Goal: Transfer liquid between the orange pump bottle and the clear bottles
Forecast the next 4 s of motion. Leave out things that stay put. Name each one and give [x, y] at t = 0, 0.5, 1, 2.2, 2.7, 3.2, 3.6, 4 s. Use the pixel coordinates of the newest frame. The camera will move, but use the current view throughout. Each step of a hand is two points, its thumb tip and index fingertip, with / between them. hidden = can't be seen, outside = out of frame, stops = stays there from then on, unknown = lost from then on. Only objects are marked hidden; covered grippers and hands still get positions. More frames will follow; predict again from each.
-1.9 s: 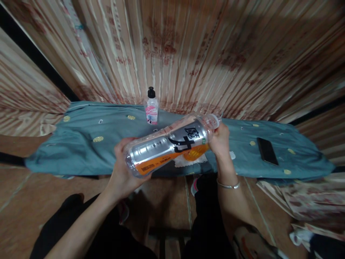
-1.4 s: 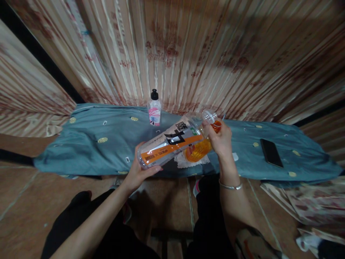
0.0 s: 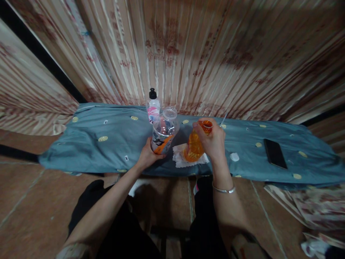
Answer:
large clear bottle with orange and silver label: [164, 133] [156, 135] stops
orange translucent bottle: [197, 142] [199, 143] [202, 145] [197, 136] stops
orange pump head with tube: hidden hidden hidden [218, 132] [219, 134] outside outside [250, 98]
left hand: [162, 145]/[159, 139] [157, 144]/[154, 139] [158, 166]/[146, 150] [197, 145]/[194, 138] unknown
right hand: [195, 121]/[198, 124] [197, 121]/[204, 114] [206, 126]/[204, 118] [220, 133]/[218, 126] [215, 132]/[214, 131] unknown

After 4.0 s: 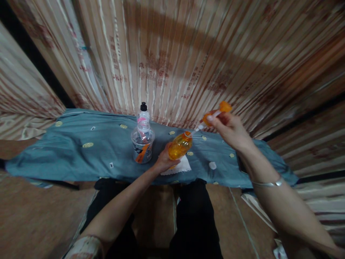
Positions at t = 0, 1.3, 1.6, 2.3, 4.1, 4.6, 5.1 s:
orange pump head with tube: [210, 118] [191, 130] stops
right hand: [208, 117]/[204, 122] [185, 140]/[182, 136] [183, 141]/[184, 138] [181, 139]/[184, 132] [181, 138]/[188, 134] [182, 138]/[184, 135] [185, 136]/[186, 134]

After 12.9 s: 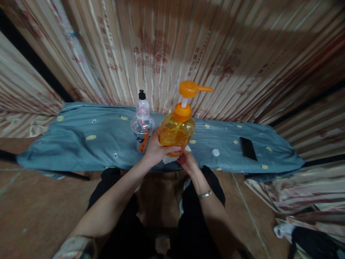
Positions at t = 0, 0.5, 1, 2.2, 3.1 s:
orange translucent bottle: [176, 132] [179, 135] [185, 132] [211, 120] [212, 121]
orange pump head with tube: [185, 103] [190, 114] [195, 114] [227, 101] [228, 103]
left hand: [180, 148]/[169, 132] [181, 140]/[174, 132] [183, 135]/[179, 130] [165, 160]/[166, 145] [165, 157]/[164, 152]
right hand: [178, 145]/[178, 148] [185, 146]/[198, 131] [178, 133]/[186, 122] [210, 117]/[214, 112] [211, 155]/[212, 151]

